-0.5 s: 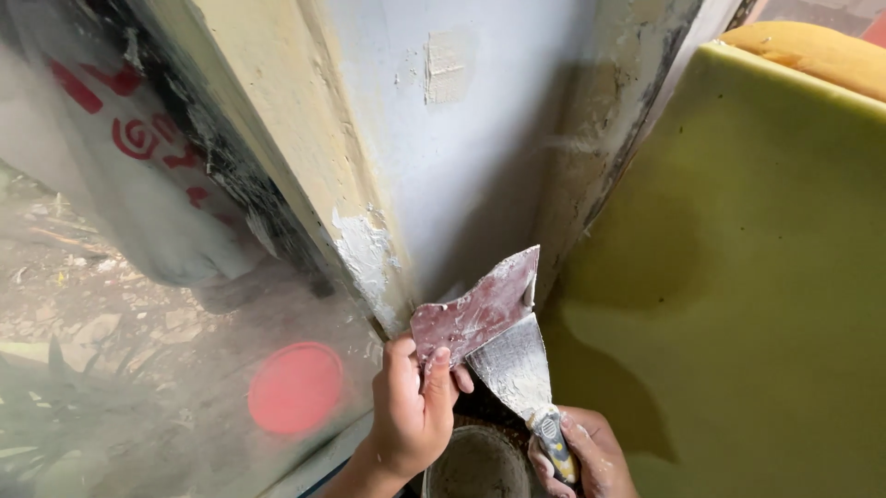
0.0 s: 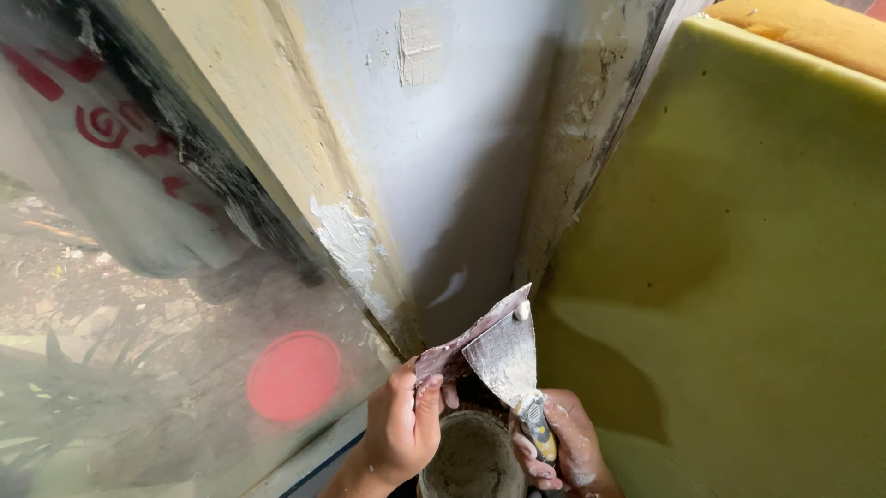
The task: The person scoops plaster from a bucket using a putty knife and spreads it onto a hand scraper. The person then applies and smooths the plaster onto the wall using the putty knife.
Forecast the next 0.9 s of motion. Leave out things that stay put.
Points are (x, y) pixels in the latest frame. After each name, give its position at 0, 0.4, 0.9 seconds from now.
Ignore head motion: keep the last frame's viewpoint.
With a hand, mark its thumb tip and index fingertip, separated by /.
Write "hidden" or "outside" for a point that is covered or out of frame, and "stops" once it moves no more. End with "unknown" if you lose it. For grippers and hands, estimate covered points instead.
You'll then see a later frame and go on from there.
metal putty knife with yellow and black handle: (516, 382) (554, 380) (579, 399)
reddish flat hand scraper: (468, 339) (482, 365) (492, 383)
left hand: (436, 378)/(435, 359) (456, 392)/(455, 380) (469, 419)/(474, 398)
right hand: (548, 392)/(519, 422) (593, 398)/(558, 430) (606, 437)/(572, 425)

